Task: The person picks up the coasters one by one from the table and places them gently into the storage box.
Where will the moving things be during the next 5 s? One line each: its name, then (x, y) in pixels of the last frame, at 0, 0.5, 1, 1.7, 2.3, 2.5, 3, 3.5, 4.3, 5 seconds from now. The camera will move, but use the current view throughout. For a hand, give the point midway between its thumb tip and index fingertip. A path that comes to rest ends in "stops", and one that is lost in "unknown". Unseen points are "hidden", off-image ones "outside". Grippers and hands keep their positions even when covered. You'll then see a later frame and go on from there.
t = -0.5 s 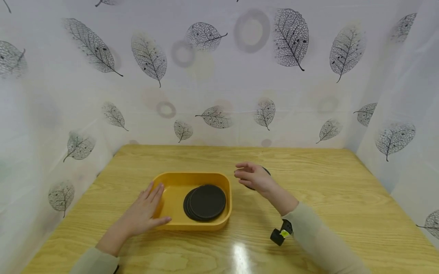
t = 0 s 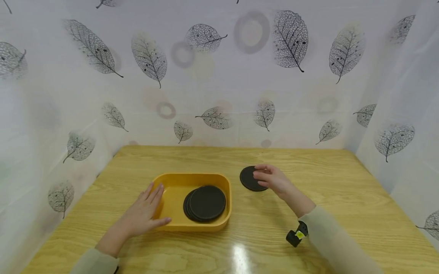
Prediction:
round black coaster: (255, 178) (255, 178) (255, 178) (255, 178) (256, 178) (257, 177) (259, 178) (261, 180) (239, 179) (209, 192)
right hand: (254, 171) (260, 166) (264, 164) (257, 170) (257, 172) (259, 170) (261, 169) (264, 170) (245, 170) (213, 179)

